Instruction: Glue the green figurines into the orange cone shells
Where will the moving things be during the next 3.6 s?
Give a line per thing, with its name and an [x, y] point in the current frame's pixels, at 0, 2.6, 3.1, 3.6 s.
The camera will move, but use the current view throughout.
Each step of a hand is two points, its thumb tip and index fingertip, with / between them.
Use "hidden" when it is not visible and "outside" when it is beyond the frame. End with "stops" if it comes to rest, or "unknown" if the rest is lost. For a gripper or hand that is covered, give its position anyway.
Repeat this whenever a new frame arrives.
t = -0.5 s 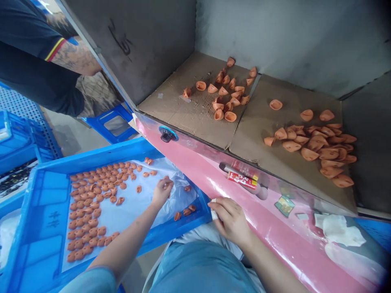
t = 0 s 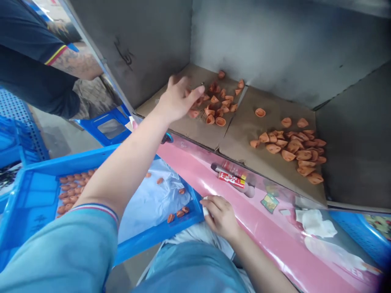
handful of orange cone shells: [179, 213] [176, 200] [179, 209] [186, 231]
left hand: [199, 89]/[192, 90] [181, 204]/[182, 199] unknown

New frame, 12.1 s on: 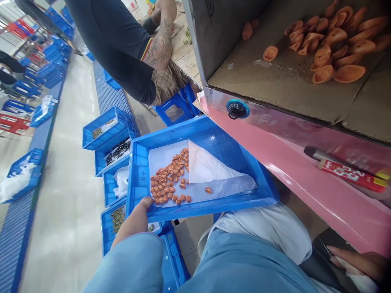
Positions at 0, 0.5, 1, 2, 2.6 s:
white liner sheet: [199, 173] [199, 171] [201, 172] [186, 168] [193, 170]
batch of orange cone shells: [169, 179] [175, 176] [182, 172] [194, 192] [192, 183]

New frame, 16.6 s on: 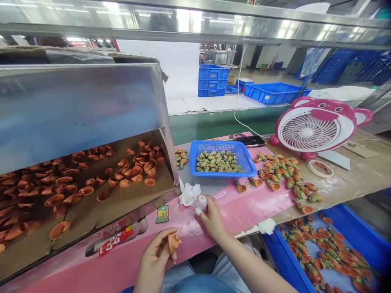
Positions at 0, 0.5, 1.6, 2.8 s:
orange cone shell: [174, 242] [190, 247] [188, 258] [191, 254]
clear glue bottle: [201, 203] [230, 227] [227, 286] [228, 284]
left hand: [176, 238]/[176, 231] [191, 240]/[192, 240] [189, 253]/[195, 249] [190, 252]/[195, 247]
right hand: [199, 209]/[200, 200] [228, 233]/[229, 217] outside/[224, 265] outside/[224, 265]

